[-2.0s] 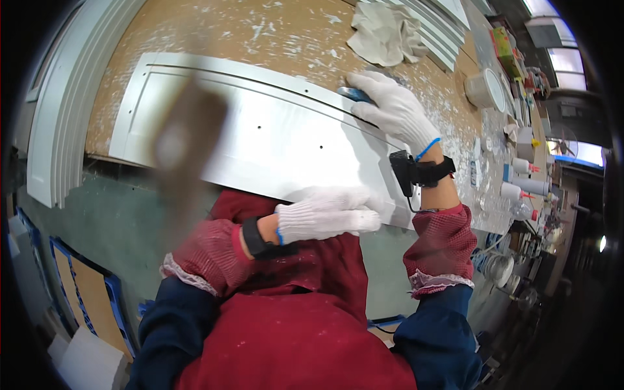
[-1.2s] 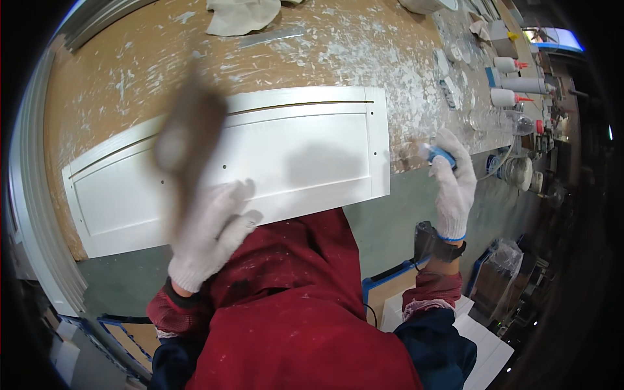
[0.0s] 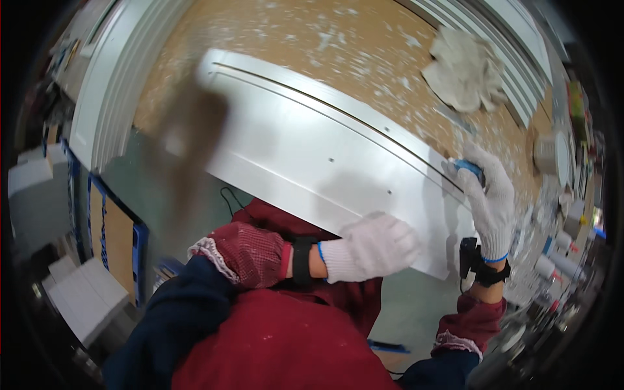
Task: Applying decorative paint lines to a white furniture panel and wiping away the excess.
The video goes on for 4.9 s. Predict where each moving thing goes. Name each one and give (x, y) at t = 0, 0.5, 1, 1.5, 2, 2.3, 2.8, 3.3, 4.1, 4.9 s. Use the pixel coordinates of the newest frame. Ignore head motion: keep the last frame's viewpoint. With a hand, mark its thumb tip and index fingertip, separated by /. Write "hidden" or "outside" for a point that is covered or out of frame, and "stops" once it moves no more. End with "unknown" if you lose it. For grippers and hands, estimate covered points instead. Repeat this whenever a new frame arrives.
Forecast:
small blue putty applicator: (468, 170) (291, 43) (259, 32) (260, 25) (266, 24) (231, 22) (239, 20) (293, 12) (534, 257) (544, 221)
white grooved furniture panel: (330, 162) (308, 152) (297, 140) (300, 141) (304, 142) (305, 142) (306, 143) (310, 138) (367, 184) (360, 187)
left hand: (396, 252)/(409, 249) (333, 201)/(339, 191) (307, 193)/(313, 173) (310, 196)/(316, 177) (312, 196)/(317, 178) (315, 197)/(316, 181) (319, 199)/(320, 179) (313, 196)/(321, 179) (294, 206)/(294, 167) (286, 204)/(281, 159)
right hand: (464, 176)/(467, 154) (279, 55)/(287, 29) (239, 44)/(259, 30) (240, 37)/(260, 23) (245, 38)/(264, 25) (219, 33)/(226, 14) (226, 39)/(234, 25) (278, 20)/(287, 6) (533, 254)/(537, 250) (544, 219)/(548, 215)

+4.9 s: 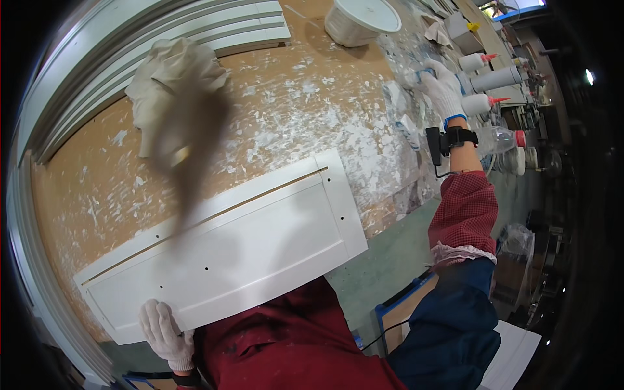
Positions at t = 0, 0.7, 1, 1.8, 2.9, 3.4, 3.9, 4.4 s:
small blue putty applicator: (424, 74) (425, 111) (337, 133) (64, 267) (65, 274) (67, 273) (64, 268) (64, 259)
white grooved furniture panel: (219, 257) (220, 257) (187, 269) (150, 297) (155, 289) (152, 295) stops
left hand: (187, 324)/(156, 305) (188, 322)/(157, 303) (195, 327)/(175, 310) (191, 327)/(184, 326) (197, 323)/(190, 322) (189, 325)/(184, 329) stops
right hand: (421, 73)/(423, 64) (425, 109)/(424, 95) (418, 111)/(413, 97) (65, 271)/(57, 263) (65, 277)/(60, 270) (66, 275)/(59, 267) (70, 280)/(62, 261) (71, 278)/(68, 251)

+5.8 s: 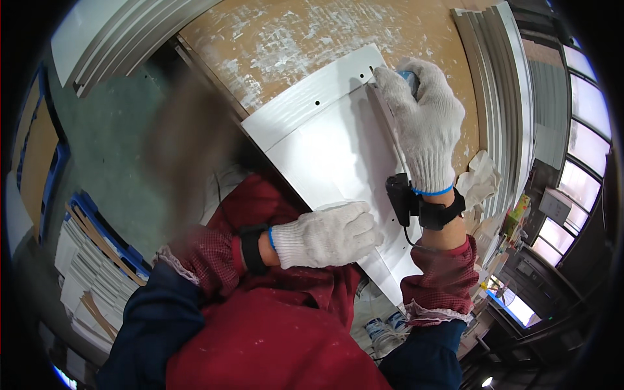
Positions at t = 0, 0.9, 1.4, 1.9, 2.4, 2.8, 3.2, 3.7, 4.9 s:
small blue putty applicator: (407, 79) (408, 94) (387, 109) (381, 112) (375, 122) (351, 140) (379, 100) (286, 124) (395, 135)
white grooved furniture panel: (357, 183) (374, 194) (381, 197) (381, 199) (381, 201) (380, 206) (383, 197) (375, 200) (390, 197)
left hand: (354, 244)/(368, 236) (351, 251)/(363, 243) (354, 253)/(367, 243) (357, 251)/(367, 245) (354, 251)/(373, 245) (350, 254)/(362, 249) (358, 245)/(369, 238) (361, 251)/(374, 247) (357, 259)/(365, 254)
right hand: (373, 74)/(397, 70) (394, 95)/(411, 84) (370, 113)/(390, 95) (368, 119)/(385, 102) (351, 130)/(385, 106) (331, 151)/(363, 118) (368, 112)/(386, 84) (284, 145)/(279, 96) (388, 150)/(407, 107)

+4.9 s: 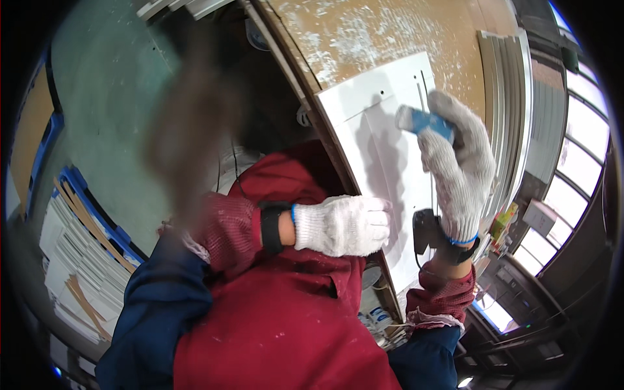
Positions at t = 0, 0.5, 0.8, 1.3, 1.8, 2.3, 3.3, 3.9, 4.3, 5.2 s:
small blue putty applicator: (426, 124) (368, 169) (350, 150) (373, 188) (374, 254) (347, 153) (395, 263) (384, 302) (389, 301) (421, 275)
white grooved furniture panel: (400, 185) (397, 177) (397, 177) (397, 177) (397, 177) (397, 177) (397, 177) (397, 177) (393, 206) (393, 205)
left hand: (367, 242)/(374, 238) (319, 256)/(314, 250) (325, 258)/(321, 251) (323, 258)/(318, 253) (306, 225)/(292, 212) (287, 229)/(270, 216) (304, 234)/(296, 220) (351, 257)/(367, 250) (360, 237)/(393, 224) (358, 249)/(382, 237)
right hand: (420, 136)/(437, 102) (352, 190)/(376, 145) (340, 168)/(353, 127) (357, 204)/(375, 167) (360, 264)/(387, 239) (332, 159)/(358, 129) (390, 264)/(400, 252) (377, 302)/(393, 299) (386, 302)/(399, 298) (418, 277)/(426, 270)

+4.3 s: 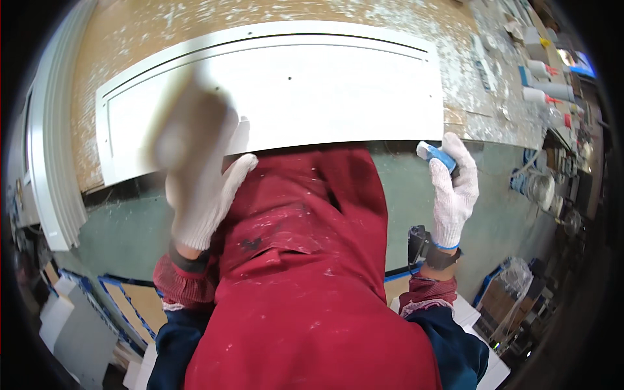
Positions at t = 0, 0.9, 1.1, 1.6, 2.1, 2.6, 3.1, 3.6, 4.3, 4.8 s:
small blue putty applicator: (438, 157) (413, 83) (413, 89) (297, 142) (182, 167) (186, 186) (196, 192) (211, 172) stops
white grooved furniture panel: (268, 88) (255, 92) (259, 89) (261, 86) (259, 94) (262, 92) stops
thin metal blade: outside outside outside outside outside outside outside (364, 116) (311, 174) (330, 99)
left hand: (244, 162)/(229, 120) (256, 171)/(248, 137) (278, 179)/(277, 150) (311, 181)/(316, 151) (209, 151)/(191, 135) (198, 164)/(184, 159) (209, 168)/(195, 164) (218, 165)/(205, 150) (220, 166)/(203, 152) (217, 168)/(199, 151)
right hand: (434, 161)/(448, 139) (407, 91)/(414, 68) (412, 102)/(425, 74) (299, 155)/(295, 115) (376, 5)/outside outside (345, 10)/outside (376, 138)/(366, 115) (339, 184)/(322, 168) (347, 116)/(330, 98)

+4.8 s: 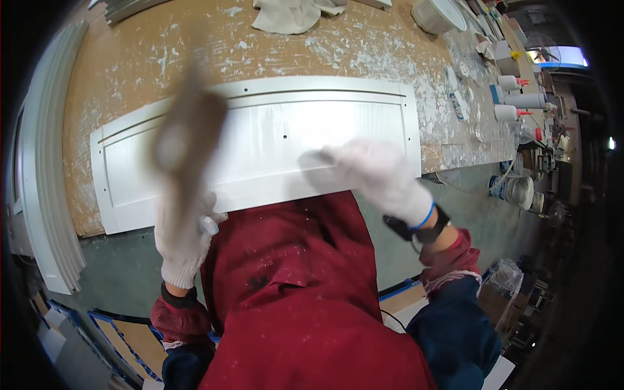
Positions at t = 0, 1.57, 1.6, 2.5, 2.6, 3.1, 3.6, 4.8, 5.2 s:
white grooved furniture panel: (255, 144) (182, 162) (183, 160) (211, 148) (198, 152) (204, 140) (213, 146) (213, 159) (205, 150)
off-white wiping cloth: (294, 13) (101, 142) (99, 140) (113, 211) (103, 214) (105, 199) (121, 236) (125, 188) (107, 195)
left hand: (217, 219)/(201, 205) (227, 214)/(216, 195) (227, 214)/(216, 195) (243, 199)/(232, 179) (240, 201)/(229, 185) (249, 189)/(239, 176) (257, 193)/(243, 182) (231, 193)/(228, 177) (240, 192)/(235, 182)
right hand: (337, 170)/(321, 154) (101, 126)/(102, 121) (101, 123)/(102, 119) (125, 187)/(121, 184) (111, 184)/(110, 175) (116, 168)/(106, 165) (131, 204)/(126, 202) (157, 159)/(136, 155) (118, 144)/(116, 138)

